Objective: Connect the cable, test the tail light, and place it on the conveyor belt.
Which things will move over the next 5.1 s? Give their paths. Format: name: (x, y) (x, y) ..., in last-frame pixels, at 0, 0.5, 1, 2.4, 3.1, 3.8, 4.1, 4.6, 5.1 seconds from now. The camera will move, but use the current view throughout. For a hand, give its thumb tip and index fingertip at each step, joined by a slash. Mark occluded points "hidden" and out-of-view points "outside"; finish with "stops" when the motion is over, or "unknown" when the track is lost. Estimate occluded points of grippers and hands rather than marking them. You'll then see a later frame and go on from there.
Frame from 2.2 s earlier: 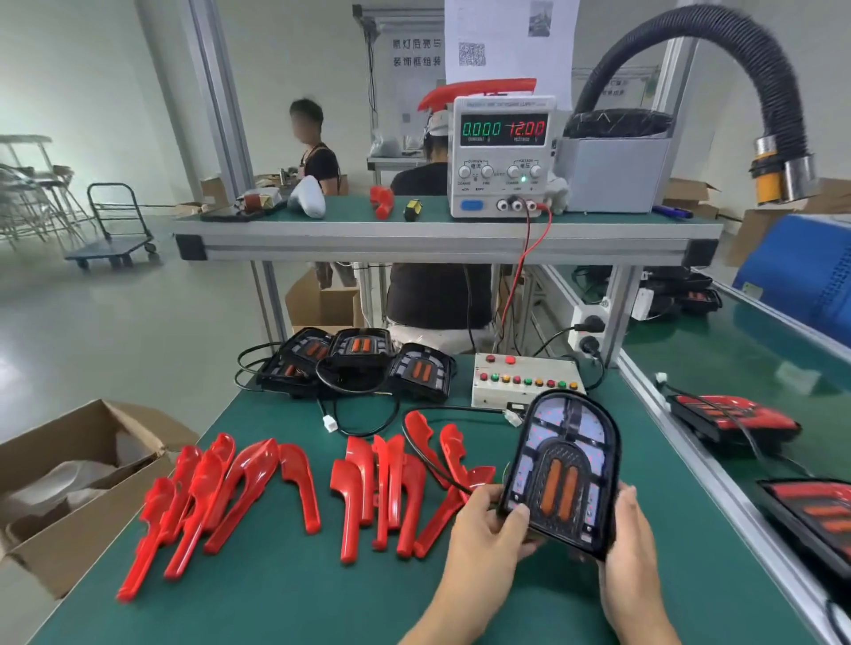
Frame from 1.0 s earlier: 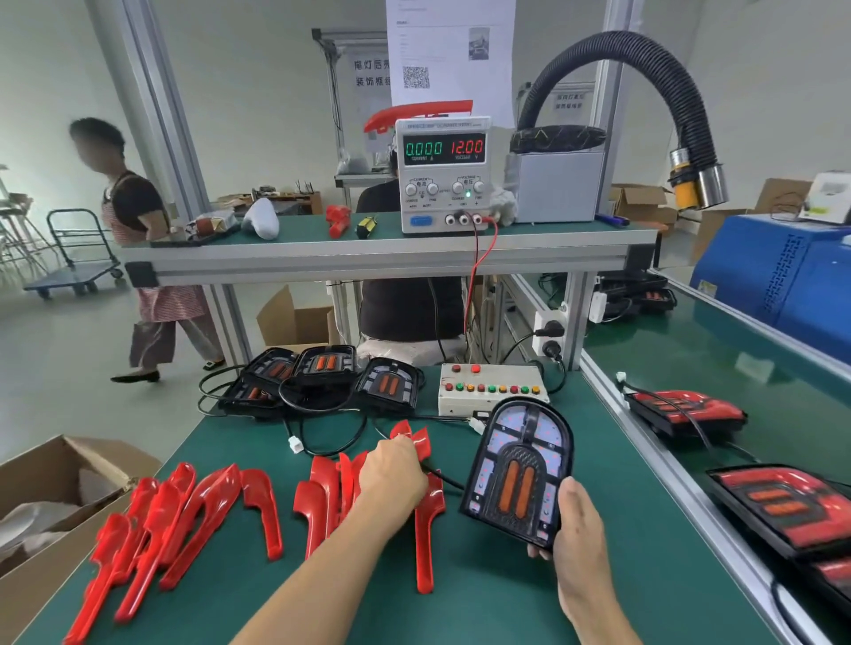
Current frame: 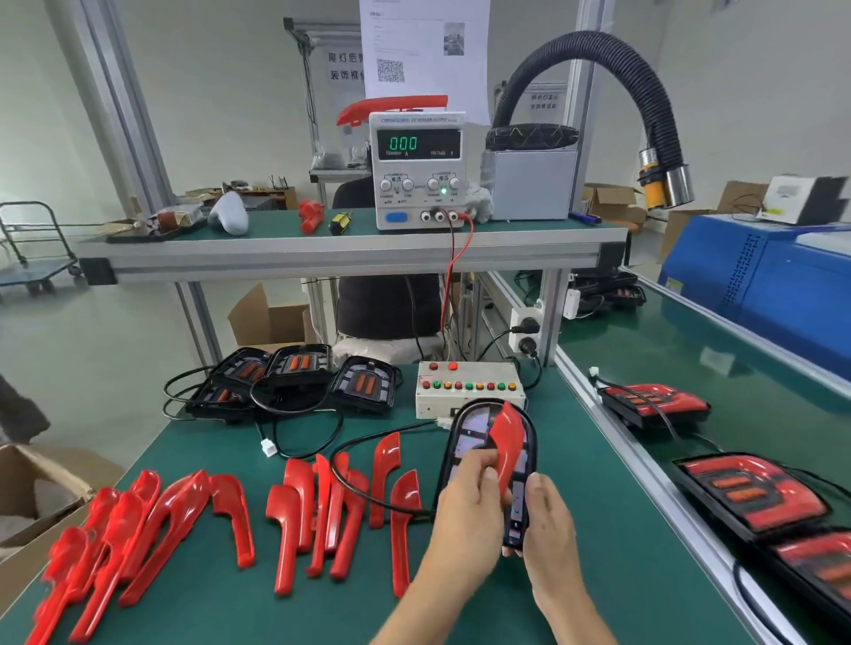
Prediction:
black tail light with amber strips: (484, 459) (481, 449) (484, 449) (467, 494) (464, 504) stops
red curved lens cover: (507, 443) (509, 449) (514, 440) (490, 468) stops
left hand: (486, 469)/(506, 463) (514, 470)/(496, 472) (520, 468)/(506, 488) (475, 455)/(449, 417) (477, 476)/(470, 426) (475, 470)/(469, 428) (478, 468)/(470, 427) (474, 456)/(469, 419) (469, 463)/(462, 426)
right hand: (526, 473)/(508, 502) (524, 471)/(511, 509) (528, 472)/(507, 503) (498, 484)/(482, 475) (490, 485)/(478, 484) (510, 477)/(479, 478) (509, 480)/(479, 488) (511, 477)/(480, 482) (486, 495)/(474, 482)

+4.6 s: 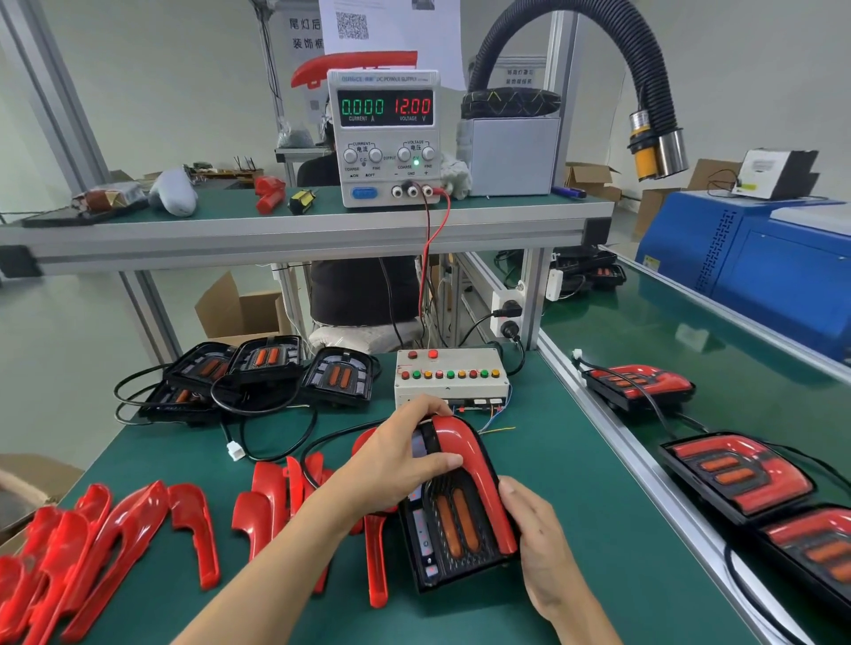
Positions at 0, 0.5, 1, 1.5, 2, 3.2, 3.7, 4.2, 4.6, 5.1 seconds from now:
black tail light with amber strips: (453, 503) (448, 506) (444, 506) (434, 498) (443, 507) (452, 513) (438, 504) (439, 504) (442, 505) (505, 466)
red curved lens cover: (479, 473) (472, 476) (466, 474) (458, 470) (469, 481) (479, 490) (458, 469) (459, 469) (461, 468) (528, 437)
left hand: (458, 454)/(452, 414) (452, 462)/(445, 421) (439, 434)/(433, 412) (438, 443)/(437, 429) (458, 454)/(449, 434) (468, 456)/(461, 443) (422, 435)/(428, 432) (421, 436)/(426, 434) (430, 443)/(430, 427) (359, 423)/(363, 432)
right hand: (498, 474)/(465, 479) (472, 496)/(458, 481) (466, 500)/(455, 478) (463, 502)/(453, 466) (487, 468)/(466, 446) (485, 445)/(455, 446) (483, 495)/(464, 478) (476, 510)/(466, 480) (485, 505)/(472, 476) (538, 488)/(517, 481)

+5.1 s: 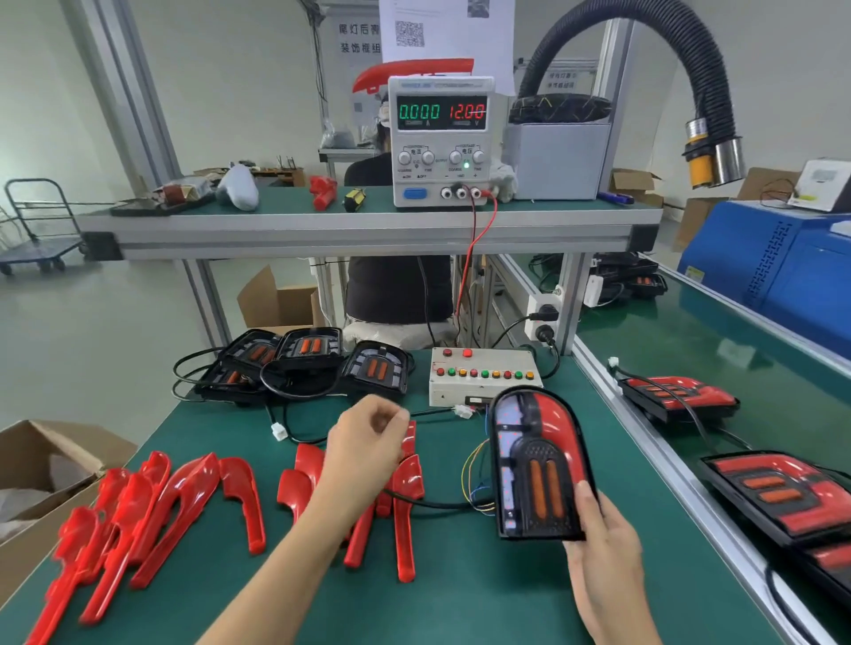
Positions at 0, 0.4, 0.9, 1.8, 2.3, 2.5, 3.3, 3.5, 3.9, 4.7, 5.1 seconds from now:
black tail light with amber strips: (540, 465) (527, 469) (522, 474) (520, 473) (522, 475) (519, 476) (525, 473) (525, 471) (528, 459) (538, 443) (539, 442)
red curved lens cover: (565, 439) (544, 441) (541, 444) (540, 445) (540, 448) (538, 449) (548, 447) (548, 445) (550, 432) (557, 410) (557, 411)
red curved lens cover: (246, 496) (246, 496) (259, 491) (348, 426) (482, 433) (483, 438) (494, 442) stops
left hand: (402, 412)/(406, 420) (215, 527)/(210, 546) (274, 481)/(246, 493) (358, 428)/(343, 428) (485, 435)/(474, 448) (495, 443)/(473, 438) (502, 449)/(487, 426) (500, 445)/(464, 414) (501, 438)/(507, 445) (513, 436)/(512, 443) (475, 397)/(512, 414)
right hand: (573, 489)/(552, 481) (566, 487)/(553, 485) (561, 488)/(553, 480) (558, 483)/(545, 482) (557, 486)/(549, 483) (559, 484)/(548, 484) (566, 481)/(548, 477) (566, 481)/(547, 479) (562, 483)/(567, 467) (532, 496)/(527, 500) (528, 496)/(526, 501)

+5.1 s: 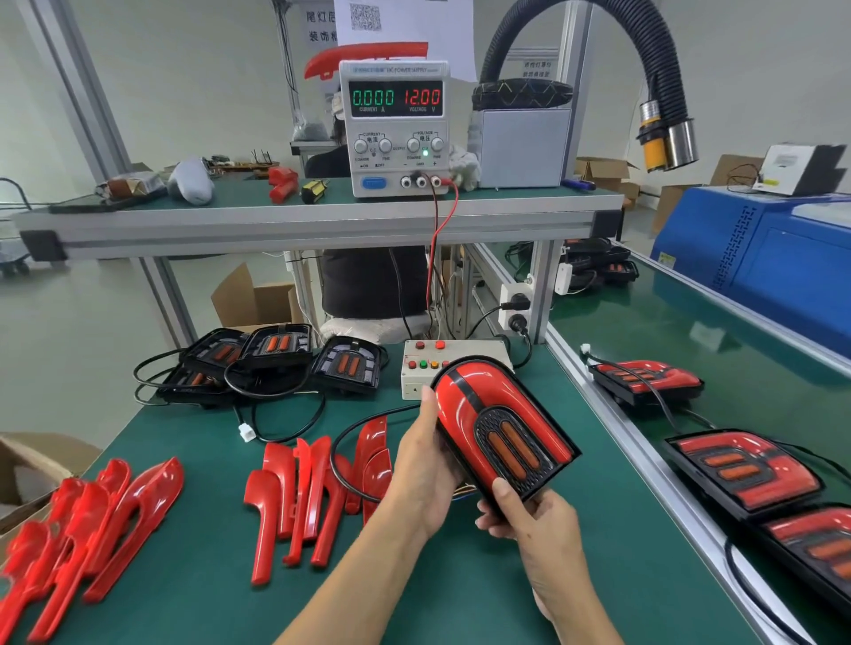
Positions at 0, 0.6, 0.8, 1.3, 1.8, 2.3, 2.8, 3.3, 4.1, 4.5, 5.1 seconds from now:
black tail light with amber strips: (503, 431) (491, 436) (490, 438) (492, 436) (492, 437) (491, 440) (499, 433) (503, 433) (540, 457) (558, 489) (579, 511)
red curved lens cover: (520, 399) (508, 407) (505, 410) (507, 408) (508, 408) (507, 409) (516, 404) (523, 403) (561, 430) (589, 469) (611, 501)
red curved lens cover: (463, 428) (452, 436) (449, 437) (450, 437) (452, 438) (452, 440) (461, 427) (465, 429) (498, 449) (517, 472) (546, 489)
left hand: (437, 389)/(477, 404) (435, 384)/(460, 399) (431, 384)/(456, 404) (426, 386)/(460, 402) (440, 390)/(462, 405) (437, 394)/(458, 404) (473, 427)/(466, 410) (488, 450)/(476, 423) (518, 467)/(508, 441) (527, 479)/(529, 460) (417, 416)/(411, 393)
right hand: (492, 485)/(493, 490) (479, 492)/(481, 488) (469, 494)/(477, 500) (472, 497)/(478, 502) (476, 497)/(482, 504) (476, 498)/(482, 504) (492, 485)/(493, 496) (495, 485)/(494, 489) (520, 512)/(538, 493) (650, 497)/(608, 492) (622, 501)/(611, 507)

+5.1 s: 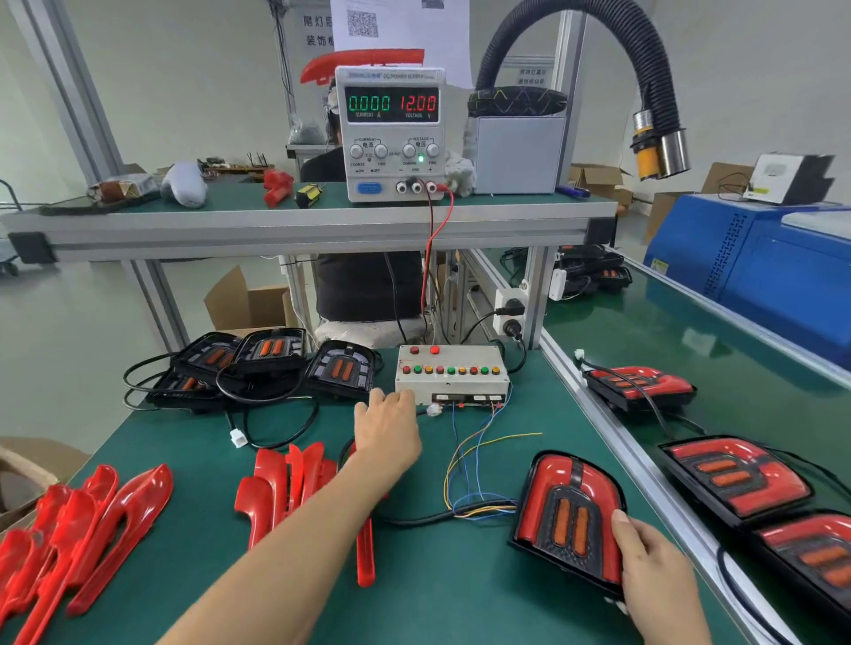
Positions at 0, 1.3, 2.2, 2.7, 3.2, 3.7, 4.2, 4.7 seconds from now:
black tail light with amber strips: (572, 519) (636, 509) (607, 522) (585, 531) stops
red curved lens cover: (604, 508) (672, 509) (647, 512) hidden hidden hidden hidden (646, 491)
red curved lens cover: (540, 496) (617, 476) (581, 503) (568, 525) stops
white test connector with colored wires: (614, 604) (614, 604) (614, 604) (614, 604) (528, 476) (533, 477) (517, 449) (512, 437)
left hand: (411, 422)/(405, 399) (306, 320)/(309, 323) (527, 525)/(532, 541) (519, 481)/(537, 520) (506, 476)/(512, 483) (508, 481)/(515, 455) (505, 436)/(505, 451) (501, 426)/(500, 445)
right hand: (615, 508)/(604, 514) (664, 522)/(643, 515) (650, 502)/(677, 501) (555, 444)/(551, 461) (564, 446)/(559, 458) (572, 448)/(567, 452) (543, 459)/(539, 458) (533, 460)/(530, 454)

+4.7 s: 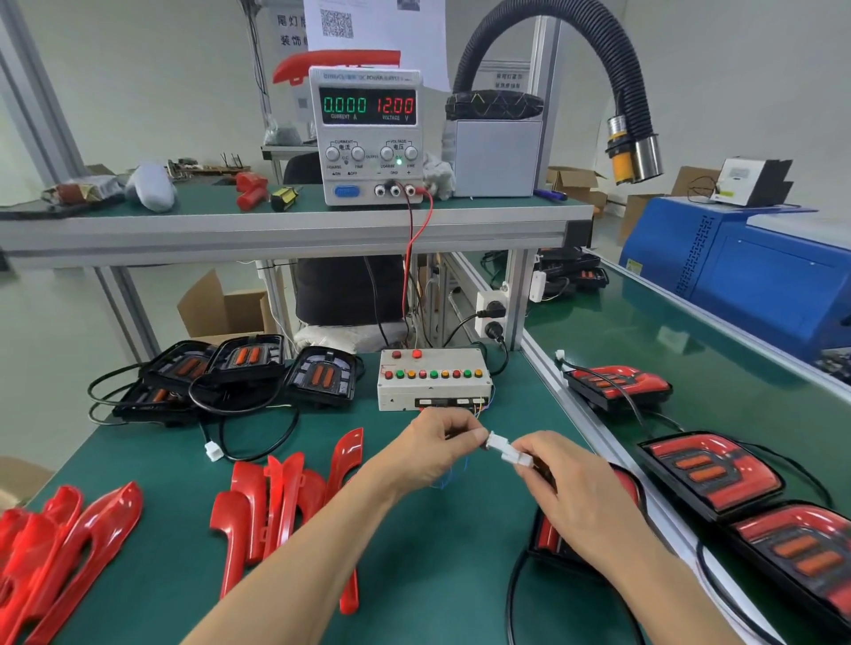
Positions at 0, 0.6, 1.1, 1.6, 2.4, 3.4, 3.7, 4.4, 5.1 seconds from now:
black tail light with amber strips: (561, 532) (561, 532) (561, 532) (561, 532) (561, 532) (566, 472) (539, 460) stops
red curved lens cover: (628, 485) (628, 485) (628, 485) (628, 485) (628, 485) (601, 447) (564, 432) stops
red curved lens cover: (547, 535) (547, 535) (547, 535) (547, 535) (547, 535) (541, 447) (513, 430) stops
white test connector with colored wires: (496, 442) (502, 447) (506, 456) (500, 461) (499, 466) (491, 431) stops
left hand: (485, 430)/(484, 450) (489, 435)/(492, 455) (496, 446)/(494, 464) (492, 451)/(488, 468) (493, 456)/(490, 472) (406, 408)/(412, 412) (387, 406)/(393, 373) (389, 400)/(395, 379) (393, 405)/(402, 370)
right hand: (517, 464)/(514, 458) (524, 467)/(522, 457) (518, 474)/(518, 467) (514, 481)/(516, 478) (512, 483)/(509, 481) (604, 481)/(591, 480) (578, 470)/(563, 461) (587, 467)/(571, 455) (582, 460)/(567, 456)

